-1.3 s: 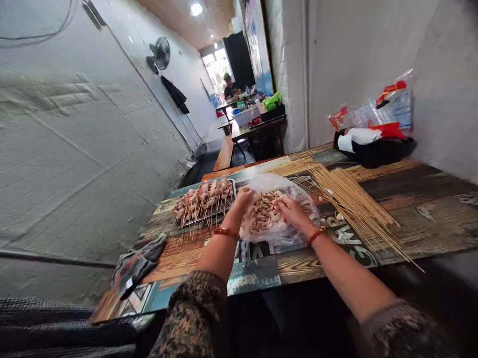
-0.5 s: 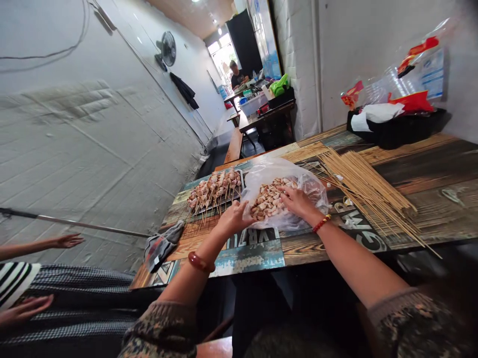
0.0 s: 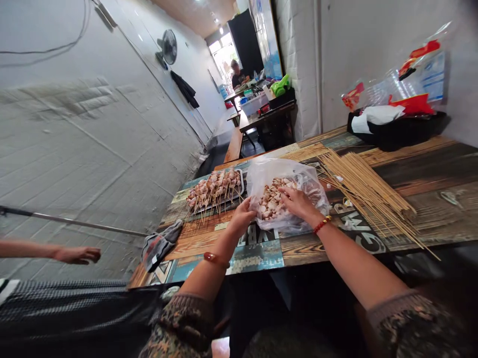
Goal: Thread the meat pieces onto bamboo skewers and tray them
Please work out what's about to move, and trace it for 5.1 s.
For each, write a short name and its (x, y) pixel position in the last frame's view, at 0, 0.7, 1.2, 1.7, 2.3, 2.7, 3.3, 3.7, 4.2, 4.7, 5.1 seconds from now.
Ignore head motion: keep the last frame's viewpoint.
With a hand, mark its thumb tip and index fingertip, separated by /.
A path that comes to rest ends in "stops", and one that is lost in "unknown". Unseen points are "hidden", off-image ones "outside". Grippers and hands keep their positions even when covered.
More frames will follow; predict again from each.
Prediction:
bamboo skewer: hidden hidden hidden hidden (271, 196) (275, 192) (280, 188) (277, 198) (283, 195) (289, 191) hidden
small raw meat piece: hidden hidden hidden (256, 199) (257, 197) (259, 193) (268, 180) (261, 193) (262, 182) (259, 183) (256, 184)
left hand: (259, 216)/(261, 197) (262, 207)/(266, 203) (270, 204)/(271, 204) (259, 194)/(263, 207) (258, 195)/(262, 206) (262, 196)/(262, 194) (257, 201)/(259, 192) (264, 197)/(268, 202) (258, 194)/(263, 196) (257, 196)/(255, 193) (258, 194)/(260, 196)
right hand: (282, 196)/(278, 190) (283, 204)/(276, 193) (282, 202)/(276, 193) (279, 201)/(275, 195) (261, 197)/(260, 198) (263, 192)/(262, 196) (269, 185)/(271, 190) (263, 194)/(261, 195) (270, 190)/(262, 184) (279, 192)/(282, 196) (271, 193)/(254, 184)

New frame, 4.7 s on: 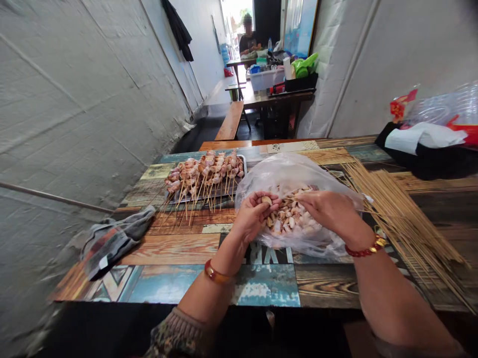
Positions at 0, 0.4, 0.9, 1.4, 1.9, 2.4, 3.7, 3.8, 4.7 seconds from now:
translucent plastic bag of meat pieces: (297, 204) (297, 204) (293, 201) (294, 198) (288, 194) (294, 199) (292, 205) (292, 205) (293, 211)
bamboo skewer: (314, 203) hidden hidden hidden (324, 201) hidden hidden hidden outside
left hand: (274, 201)/(268, 196) (273, 199)/(274, 200) (267, 195)/(252, 180) (268, 195)/(258, 180) (270, 196)/(260, 181) (269, 197)/(262, 183) (262, 196)/(259, 192) (261, 195)/(258, 192) (268, 201)/(265, 196)
right hand: (301, 201)/(300, 205) (300, 205)/(279, 187) (324, 178)/(315, 178) (321, 231)/(313, 213) (313, 196)/(308, 196) (339, 235)/(332, 236) (290, 228)/(277, 227) (287, 235)/(276, 237) (432, 241)/(362, 205)

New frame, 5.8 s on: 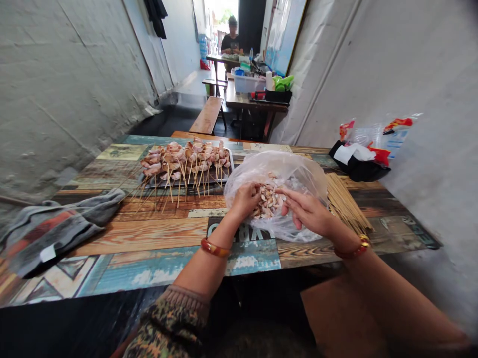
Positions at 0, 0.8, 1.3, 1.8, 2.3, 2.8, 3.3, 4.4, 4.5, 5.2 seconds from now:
bamboo skewer: hidden hidden hidden (276, 199) (276, 195) (277, 191) (303, 199) (283, 197) (284, 197) (281, 200)
left hand: (261, 194)/(263, 192) (258, 185)/(251, 185) (258, 186)/(252, 187) (253, 186)/(252, 184) (249, 181)/(250, 180) (267, 187)/(265, 185) (262, 184)/(260, 182) stops
right hand: (286, 202)/(274, 191) (276, 172)/(270, 167) (271, 186)/(265, 187) (260, 196)/(260, 195) (259, 194)/(259, 196) (265, 190)/(263, 189) (288, 193)/(278, 189) (272, 192)/(262, 183) (271, 192)/(261, 184) (268, 195)/(258, 185)

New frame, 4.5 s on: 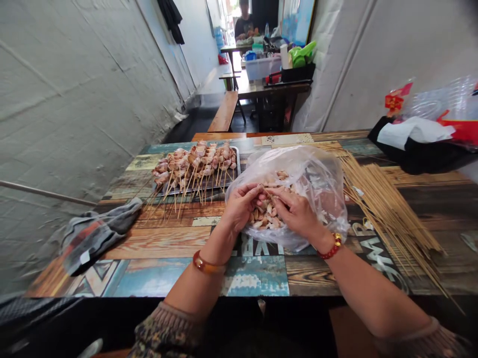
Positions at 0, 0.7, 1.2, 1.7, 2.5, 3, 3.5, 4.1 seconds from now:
bamboo skewer: (291, 207) (289, 210) (285, 211) (295, 225) (293, 225) (292, 228) (296, 243) (294, 244)
right hand: (275, 200)/(263, 191) (273, 203)/(260, 190) (273, 206)/(261, 193) (274, 212)/(266, 199) (274, 203)/(262, 195) (271, 204)/(263, 201) (268, 205)/(263, 213) (267, 204)/(263, 211)

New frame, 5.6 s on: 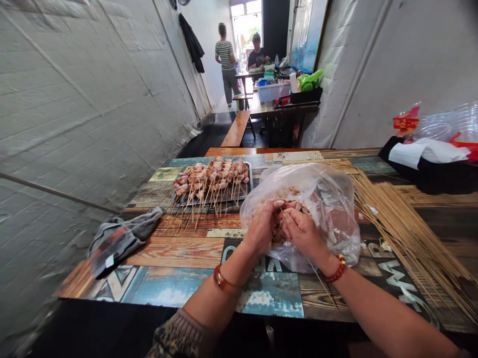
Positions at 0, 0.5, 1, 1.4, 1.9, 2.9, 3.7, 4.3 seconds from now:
bamboo skewer: (307, 257) (307, 258) (307, 256) (308, 254) (319, 238) (332, 240) (312, 245) (336, 237)
small raw meat piece: (279, 205) (281, 209) (280, 207) (286, 208) (308, 193) (310, 192) (286, 210) (317, 192)
small raw meat piece: hidden hidden hidden hidden hidden (275, 209) (276, 205) (315, 187)
left hand: (274, 200)/(287, 204) (280, 201)/(286, 209) (279, 202)/(286, 211) (285, 206)/(291, 211) (260, 193)/(265, 194) (278, 208)/(274, 209) (278, 205)/(271, 204) (273, 208)/(275, 206)
right hand: (283, 213)/(282, 225) (281, 216)/(285, 232) (284, 217)/(284, 230) (285, 213)/(287, 228) (308, 197)/(301, 205) (311, 196)/(305, 205) (286, 215)/(284, 225) (316, 192)/(310, 200)

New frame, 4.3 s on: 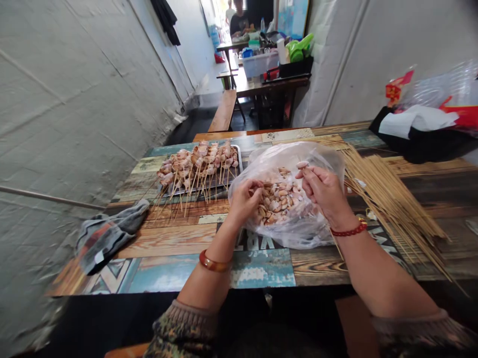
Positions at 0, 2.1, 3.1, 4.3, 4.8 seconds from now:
bamboo skewer: (323, 212) (325, 211) (325, 208) (304, 218) (300, 230)
small raw meat piece: hidden hidden hidden (266, 181) (272, 190)
right hand: (303, 170)/(298, 179) (304, 166)/(297, 176) (312, 162)/(300, 170) (279, 191)/(273, 198) (276, 198)/(273, 206)

